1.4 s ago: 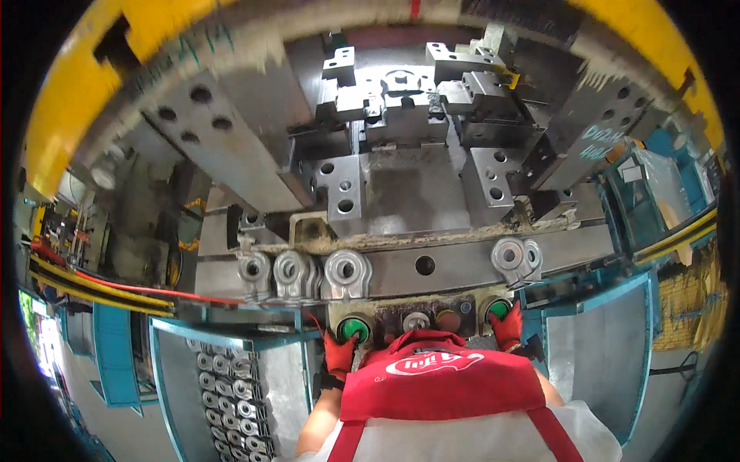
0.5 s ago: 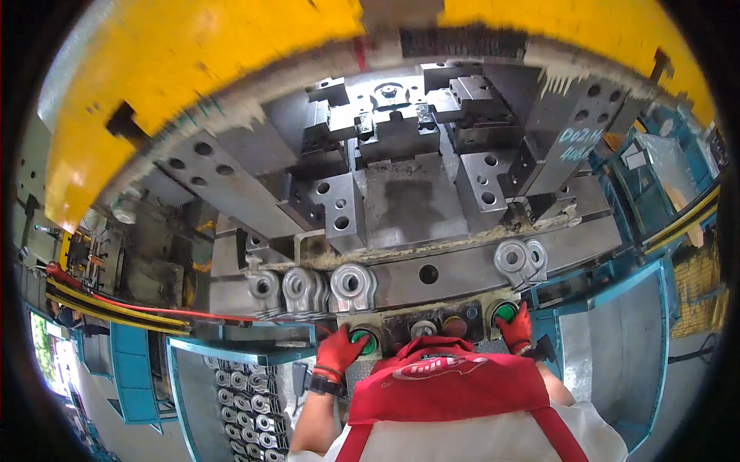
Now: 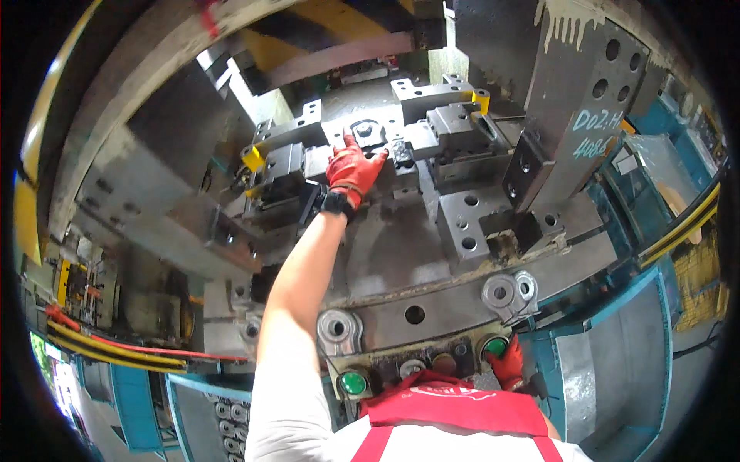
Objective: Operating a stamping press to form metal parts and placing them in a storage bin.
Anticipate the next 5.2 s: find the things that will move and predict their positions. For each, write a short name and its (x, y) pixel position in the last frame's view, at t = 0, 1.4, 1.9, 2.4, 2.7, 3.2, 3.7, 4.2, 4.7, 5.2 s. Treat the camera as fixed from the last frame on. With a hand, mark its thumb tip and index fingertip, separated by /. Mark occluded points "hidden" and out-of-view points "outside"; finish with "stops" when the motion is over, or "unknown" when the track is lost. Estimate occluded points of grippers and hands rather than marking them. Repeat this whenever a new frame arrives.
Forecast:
stamped metal ring part: (367, 133) (333, 330) stops
stamped metal ring part: (501, 293) (501, 288) (473, 303) (371, 131) stops
left hand: (386, 156)/(342, 129) (349, 347)/(298, 325) (348, 341)/(309, 323) (313, 362)/(285, 350) (304, 370)/(281, 361) (285, 384)/(260, 379) (355, 382)/(333, 374) stops
right hand: (485, 357)/(517, 334) (497, 311)/(516, 266) (472, 334)/(491, 282) (365, 149)/(398, 124) (356, 137)/(371, 131) (355, 205)/(375, 167) (492, 350)/(520, 334) stops

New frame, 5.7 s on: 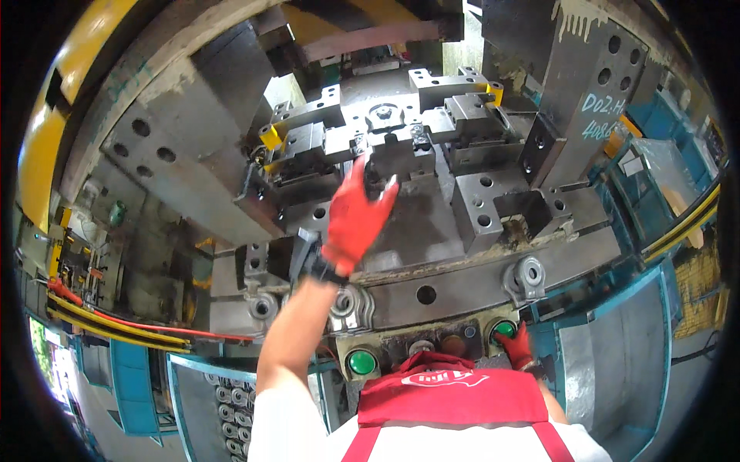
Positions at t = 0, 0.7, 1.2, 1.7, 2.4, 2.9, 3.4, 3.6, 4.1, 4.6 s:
stamped metal ring part: (384, 114) (381, 102) (390, 231) (404, 295) (402, 303) stops
stamped metal ring part: (530, 275) (530, 275) (530, 274) (536, 277) (404, 132) (383, 111) (391, 116) (397, 114) (385, 114) (385, 114)
left hand: (394, 186)/(369, 154) (397, 115)/(354, 88) (413, 270)/(361, 209) (424, 312)/(385, 279) (354, 325)/(330, 304) (293, 345)/(280, 337) (297, 354)/(285, 347) (305, 364)/(294, 357) (355, 374)/(349, 361) (364, 367)/(336, 359)
right hand: (494, 337)/(524, 321) (504, 343)/(520, 329) (520, 293)/(550, 269) (529, 295)/(551, 267) (399, 153)/(430, 117) (369, 131)/(394, 112) (371, 129)/(385, 120) (383, 119)/(409, 105) (494, 294)/(506, 275) (498, 337)/(523, 324)

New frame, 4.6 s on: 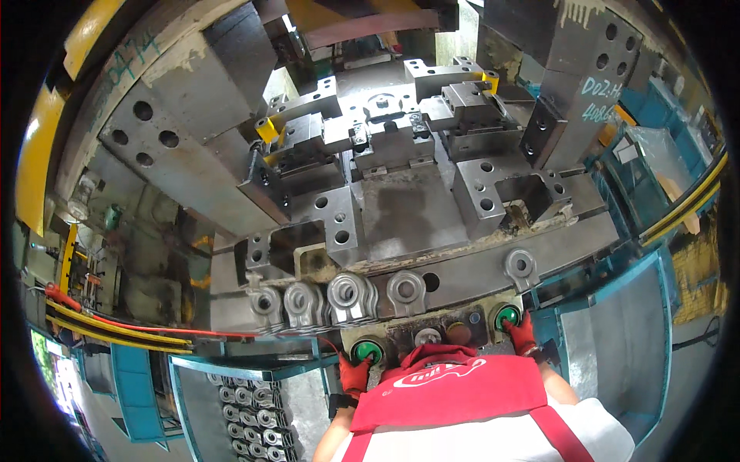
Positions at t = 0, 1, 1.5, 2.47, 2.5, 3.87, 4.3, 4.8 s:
stamped metal ring part: (383, 104) (383, 104) (383, 104) (383, 100) (382, 99) (406, 285) stops
stamped metal ring part: (520, 267) (520, 267) (520, 267) (520, 267) (520, 267) (517, 262) (497, 266) (390, 103)
left hand: (369, 358)/(340, 351) (368, 357)/(340, 352) (401, 242)/(382, 208) (402, 111)/(361, 86) (401, 111)/(360, 86) (423, 302)/(382, 279) (380, 331)/(345, 311) (300, 345)/(274, 340)
right hand: (502, 322)/(526, 310) (502, 322)/(524, 308) (501, 324)/(525, 313) (498, 329)/(522, 317) (498, 328)/(522, 317) (510, 288)/(531, 249) (502, 296)/(509, 251) (386, 124)/(417, 93)

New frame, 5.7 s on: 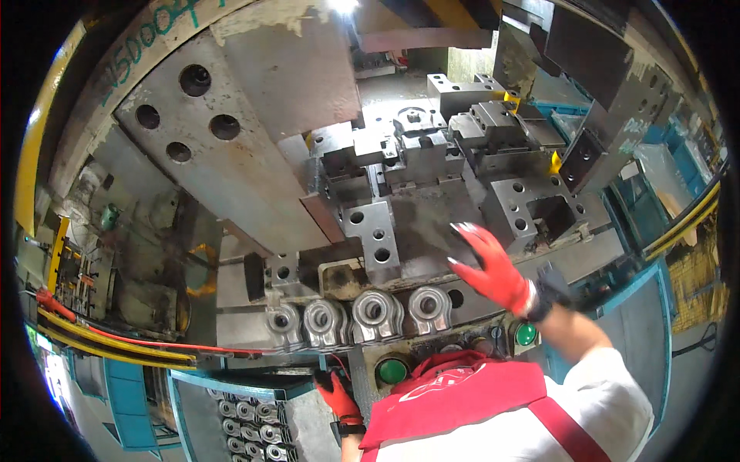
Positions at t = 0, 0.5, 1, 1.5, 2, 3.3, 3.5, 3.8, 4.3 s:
stamped metal ring part: (413, 117) (413, 117) (413, 117) (413, 117) (413, 117) (400, 108) (431, 200) (428, 306) (424, 299)
left hand: (333, 375)/(317, 370) (386, 375)/(359, 370) (383, 375)/(362, 368) (384, 373)/(361, 369) (383, 376)/(361, 371) (428, 128)/(372, 100) (456, 234)/(409, 180) (447, 328)/(399, 293) (444, 312)/(402, 295)
right hand: (457, 265)/(461, 227) (514, 336)/(540, 317) (514, 336)/(540, 317) (514, 336)/(540, 316) (514, 334)/(539, 315) (523, 327)/(529, 317) (526, 332)/(535, 315) (524, 331)/(528, 314) (509, 314)/(529, 295)

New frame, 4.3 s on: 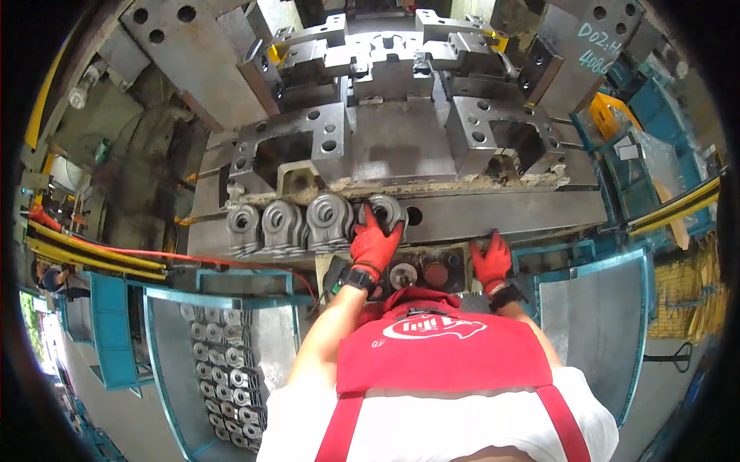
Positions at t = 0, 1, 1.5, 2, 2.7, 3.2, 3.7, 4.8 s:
stamped metal ring part: (382, 214) (380, 216) (380, 216) (383, 216) (388, 215) (396, 255) (318, 366) (200, 352)
left hand: (400, 228)/(360, 206) (399, 231)/(393, 216) (400, 249)/(402, 243) (379, 224)/(392, 223) (391, 224)/(400, 220) (396, 276)/(402, 259) (321, 370)/(329, 357) (210, 355)/(210, 346)
right hand: (472, 247)/(497, 231) (475, 235)/(491, 224) (481, 240)/(496, 226) (486, 239)/(500, 223) (503, 228)/(512, 216) (503, 227)/(514, 214) (481, 226)/(495, 211) (221, 302)/(212, 277)

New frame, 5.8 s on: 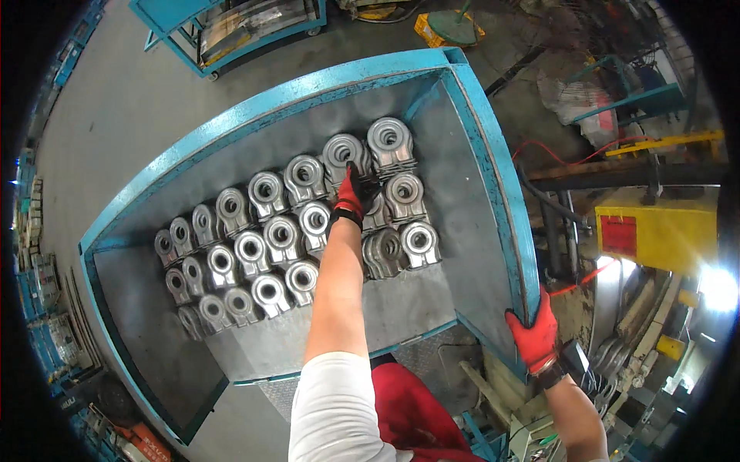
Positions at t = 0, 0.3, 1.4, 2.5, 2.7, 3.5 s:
stack of stamped metal ring parts: hidden hidden (608, 359) (531, 419) (427, 384) (302, 173)
left hand: (353, 163)/(372, 170) (363, 202)/(373, 205) (576, 352)/(576, 348) (486, 408)/(497, 388) (382, 378)/(393, 356) (298, 188)/(306, 179)
right hand: (512, 317)/(540, 287) (510, 313)/(537, 282) (533, 447)/(542, 434) (549, 426)/(559, 408) (529, 345)/(563, 316) (512, 326)/(537, 296)

